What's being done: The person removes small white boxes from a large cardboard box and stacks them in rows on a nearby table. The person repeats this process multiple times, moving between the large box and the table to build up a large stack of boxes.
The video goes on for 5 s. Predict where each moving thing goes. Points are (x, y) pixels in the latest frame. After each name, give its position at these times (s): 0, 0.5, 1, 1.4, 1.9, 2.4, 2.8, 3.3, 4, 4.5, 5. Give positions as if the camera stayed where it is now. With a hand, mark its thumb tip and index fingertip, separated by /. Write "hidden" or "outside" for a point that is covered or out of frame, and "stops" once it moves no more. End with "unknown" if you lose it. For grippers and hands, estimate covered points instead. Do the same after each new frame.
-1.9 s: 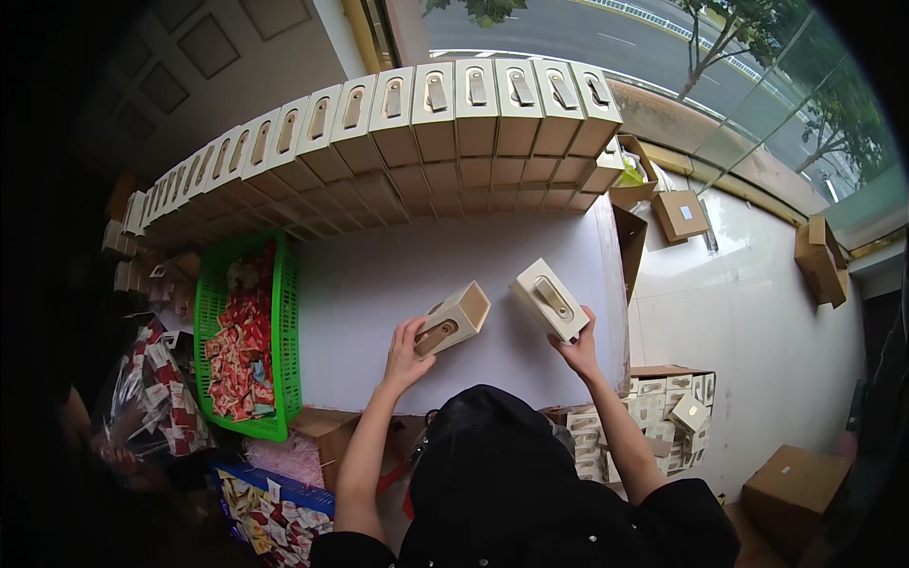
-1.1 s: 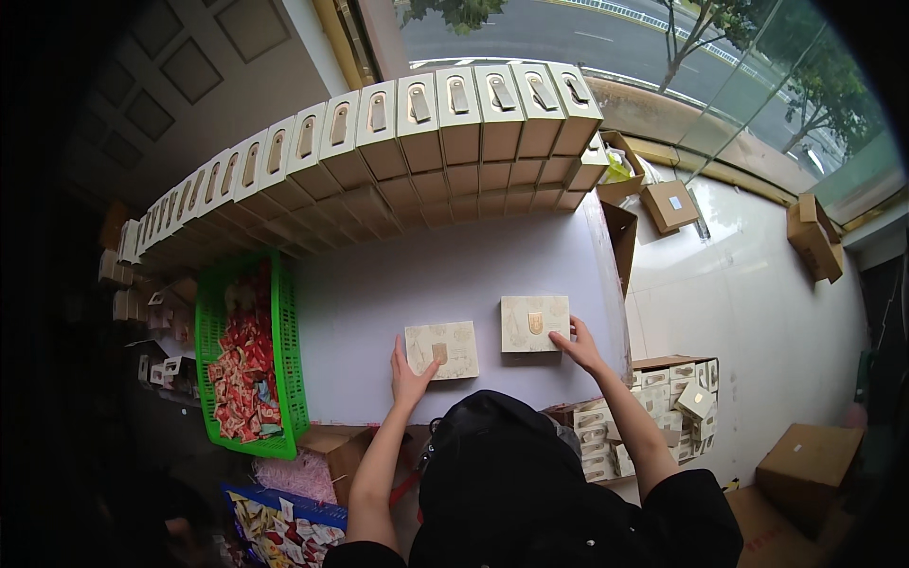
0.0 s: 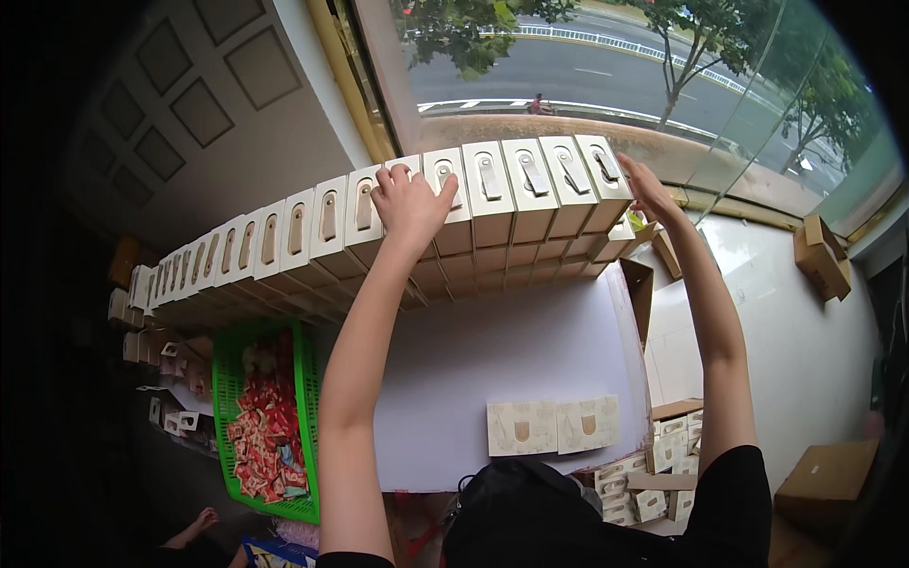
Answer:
cream gift box with strap handle: (449, 197) (458, 207) (484, 217) (467, 354) (457, 354) (452, 346) (432, 360) (391, 380) (407, 398) (404, 398) (381, 401)
cream gift box with strap handle: (489, 195) (498, 199) (541, 209) (514, 347) (490, 349) (488, 348) (488, 348) (488, 348) (483, 351) (456, 350) (425, 353)
cream gift box with strap handle: (531, 190) (537, 194) (591, 207) (559, 343) (522, 346) stops
cream gift box with strap handle: (571, 187) (575, 189) (632, 204) (600, 332) (555, 338) (552, 339) (552, 339) (552, 339) (552, 339) (563, 344) (529, 372)
cream gift box with strap handle: (605, 183) (609, 184) (664, 201) (636, 324) (584, 331) (583, 331) (587, 332) (600, 338) (606, 359) stops
left hand: (454, 183)/(423, 188) (461, 179)/(429, 183) (507, 207)/(428, 165) (488, 372)/(440, 326) (466, 385)/(438, 349) (464, 345)/(445, 323) (425, 364)/(398, 349) (404, 394)/(381, 362) (496, 360)/(469, 331) (425, 367)/(412, 356) (435, 376)/(429, 348)
right hand: (620, 157)/(626, 167) (597, 163)/(603, 183) (657, 196)/(653, 206) (628, 343)/(636, 316) (581, 369)/(591, 336) (574, 333)/(594, 307) (591, 327)/(596, 331) (623, 324)/(618, 329) (589, 325)/(596, 304) (588, 335)/(590, 312) (559, 348)/(559, 327)

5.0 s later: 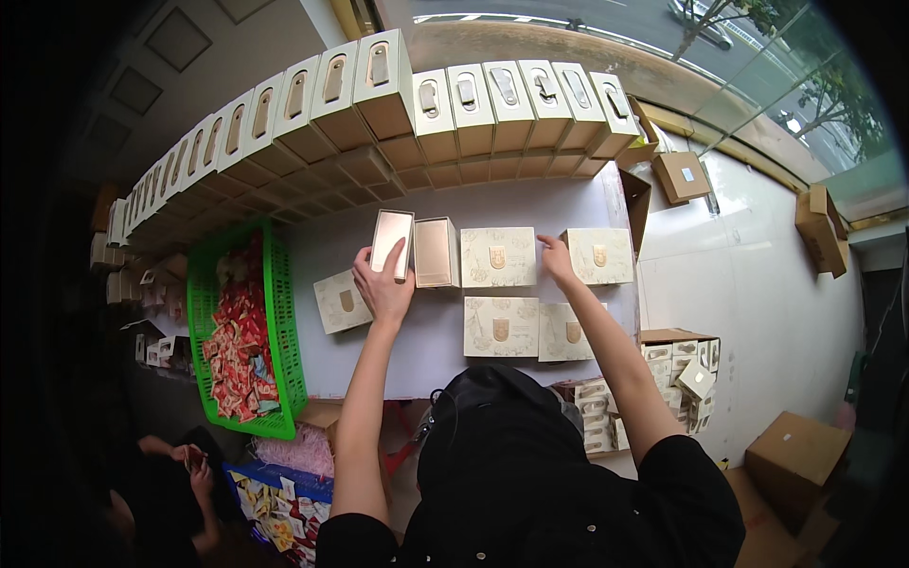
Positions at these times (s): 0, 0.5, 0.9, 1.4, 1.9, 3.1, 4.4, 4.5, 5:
cream gift box with strap handle: (500, 327) (500, 327) (500, 327) (500, 327) (500, 327) (500, 327) (467, 322) (465, 328) (470, 353)
cream gift box with strap handle: (344, 301) (317, 315) stops
cream gift box with strap handle: (392, 246) (381, 269) (366, 271) (366, 271) (366, 271) (374, 272) (384, 288) stops
cream gift box with strap handle: (436, 251) (447, 252) (452, 255) (433, 273) (457, 253) (457, 262) stops
cream gift box with strap handle: (498, 257) (498, 257) (498, 257) (514, 245) (526, 233) stops
cream gift box with strap handle: (598, 256) (598, 256) (598, 256) (598, 256) (603, 254) (582, 239) (594, 238) stops
left hand: (404, 272)/(397, 241) (408, 292)/(413, 271) (414, 282)/(397, 271) (417, 283)/(403, 270) (441, 265)/(414, 257) (420, 297)/(376, 269) (445, 340)/(440, 349) (441, 344)/(439, 354) (441, 361)/(441, 374)
right hand: (539, 248)/(540, 225) (429, 272)/(474, 221) (488, 260)/(489, 239) (516, 274)/(509, 244) (563, 246)/(573, 222) (538, 273)/(536, 241) (512, 353)/(517, 342) (507, 353)/(509, 342) (498, 350)/(518, 353)

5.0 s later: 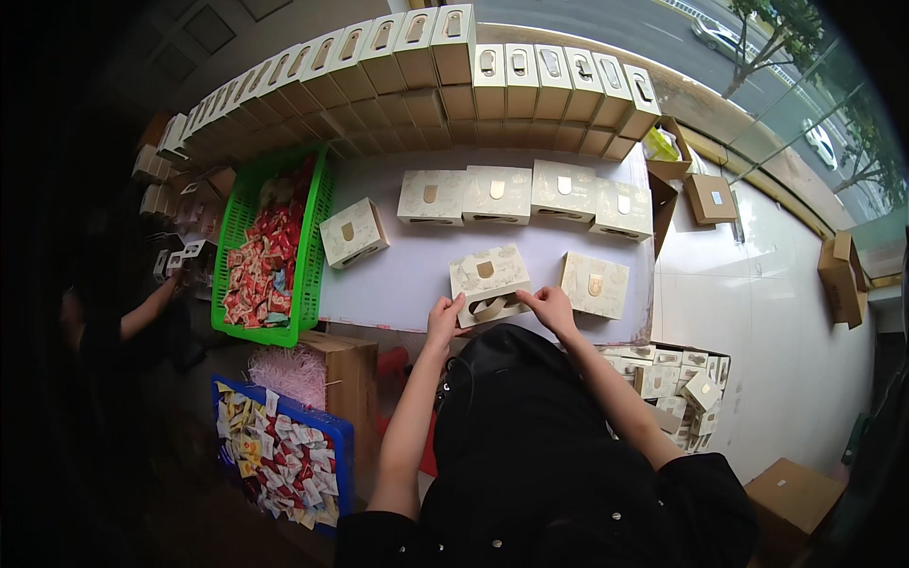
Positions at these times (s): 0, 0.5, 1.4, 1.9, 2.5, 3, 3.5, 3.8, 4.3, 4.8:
cream gift box with strap handle: (491, 283) (480, 301) (466, 288) (448, 261) (449, 259) (481, 238) (483, 241) (481, 237) stops
cream gift box with strap handle: (595, 285) (595, 285) (595, 285) (595, 285) (595, 285) (595, 285) (593, 286) (592, 285) (565, 260) (558, 247)
left hand: (461, 294)/(458, 308) (446, 301)/(450, 304) (437, 285)/(436, 272) (408, 223)/(409, 234) (392, 206)/(386, 238) (435, 244)/(433, 250) (454, 269)/(442, 257) (466, 272)/(459, 259) (534, 276)/(519, 266) (523, 271)/(510, 272)
right hand: (518, 293)/(536, 304) (501, 318)/(497, 295) (491, 303)/(499, 261) (494, 285)/(492, 267) (500, 291)/(495, 253) (501, 266)/(514, 258) (599, 298)/(624, 300) (606, 300)/(615, 317) (603, 281)/(593, 295) (577, 292)/(582, 288)

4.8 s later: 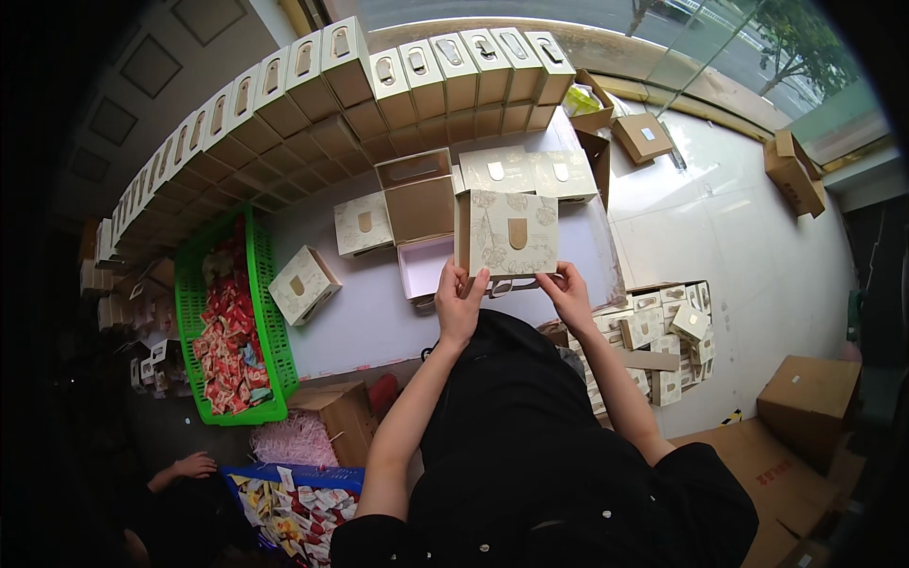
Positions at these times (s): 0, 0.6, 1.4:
cream gift box with strap handle: (508, 239) (509, 250) (528, 253)
left hand: (480, 273)/(468, 277) (469, 272)/(481, 265) (488, 275)/(493, 274)
right hand: (540, 275)/(544, 269) (561, 259)/(548, 253) (572, 269)/(558, 245)

